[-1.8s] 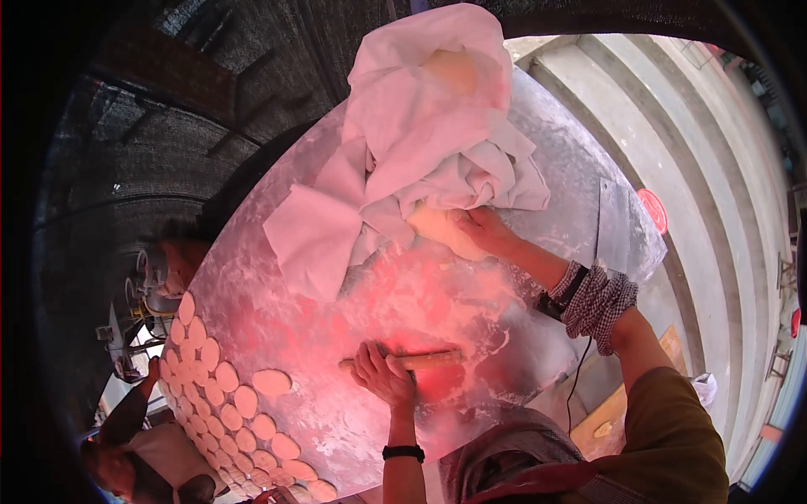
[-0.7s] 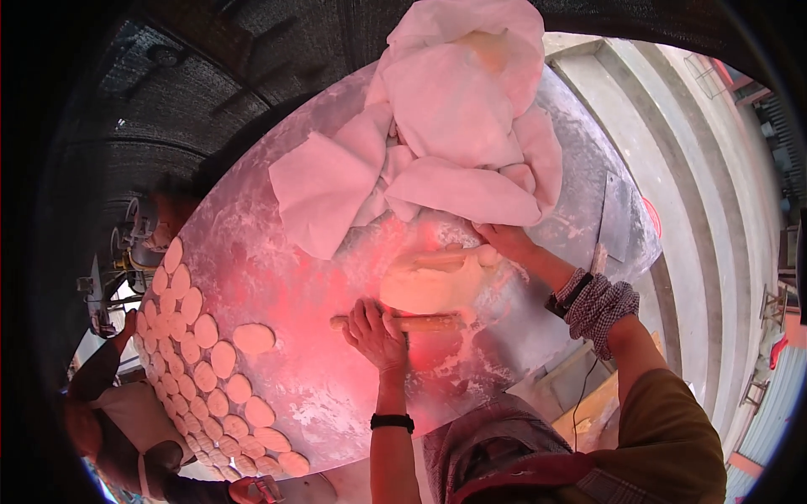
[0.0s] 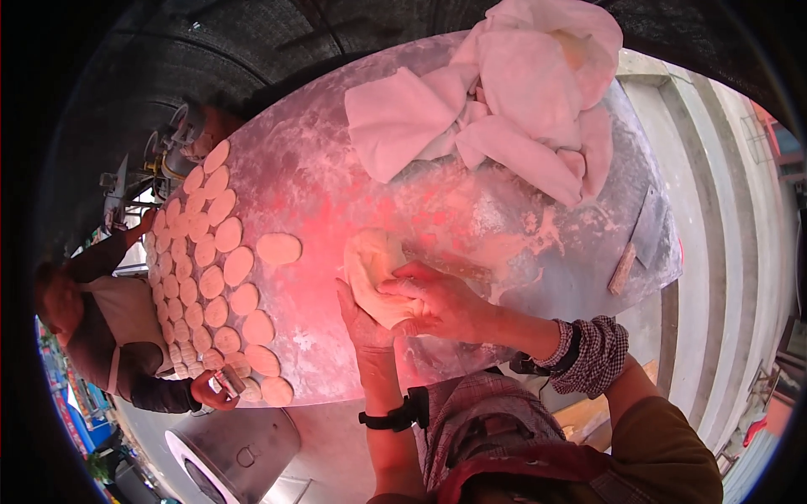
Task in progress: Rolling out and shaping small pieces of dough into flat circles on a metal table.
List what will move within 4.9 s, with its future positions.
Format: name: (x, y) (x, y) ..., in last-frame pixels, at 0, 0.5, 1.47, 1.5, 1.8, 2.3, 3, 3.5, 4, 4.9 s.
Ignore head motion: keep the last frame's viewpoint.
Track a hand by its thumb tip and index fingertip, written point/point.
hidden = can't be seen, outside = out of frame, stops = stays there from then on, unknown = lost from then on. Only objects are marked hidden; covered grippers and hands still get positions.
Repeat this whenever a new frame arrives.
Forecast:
large lump of dough: (380, 276) (381, 307) (381, 306) (378, 307) (372, 308) (396, 314) (357, 302) (343, 265) (392, 293) (422, 313)
wooden rolling pin: (430, 235) (424, 213) (428, 179) (424, 183) stops
left hand: (337, 280)/(366, 253) (358, 278)/(329, 273) (352, 277)/(330, 268) (349, 275)/(328, 267) (318, 279)/(319, 268) (353, 294)/(355, 294) (310, 287)/(311, 274) (332, 237)/(307, 237) (335, 259)/(336, 260) (362, 265)/(365, 275)
right hand: (405, 321)/(390, 283) (481, 215)/(465, 195) (436, 198)/(426, 172) (436, 200)/(426, 174) (427, 306)/(417, 294) (394, 264)/(396, 246) (368, 303)/(362, 268) (378, 334)/(362, 304) (368, 249)/(364, 229) (395, 270)/(403, 275)

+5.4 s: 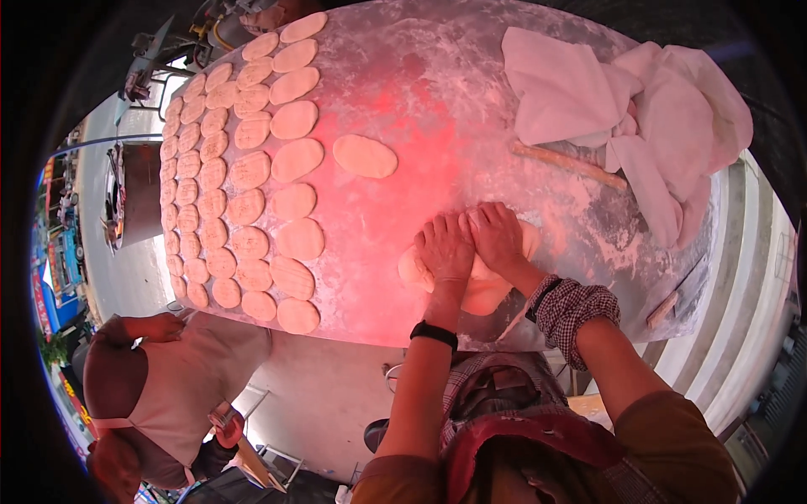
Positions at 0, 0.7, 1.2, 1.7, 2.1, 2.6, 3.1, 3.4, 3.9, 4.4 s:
large lump of dough: (477, 271) (463, 267) (468, 217) (473, 271) (479, 301) (498, 260) (481, 269) (458, 258) (477, 261) (444, 226)
left hand: (462, 217)/(453, 219) (459, 241)/(448, 232) (441, 212)/(419, 201) (426, 199)/(435, 221) (491, 300)/(481, 279) (466, 203)/(462, 214) (458, 241)/(451, 236) (426, 207)/(433, 217) (455, 251)/(446, 237) (415, 179)/(412, 188)
right hand: (471, 224)/(473, 215) (462, 243)/(466, 231) (497, 334)/(480, 317) (477, 225)/(475, 219) (489, 310)/(485, 290) (489, 208)/(486, 211) (460, 246)/(460, 233) (448, 206)/(454, 207) (455, 255)/(460, 242) (465, 174)/(468, 169)

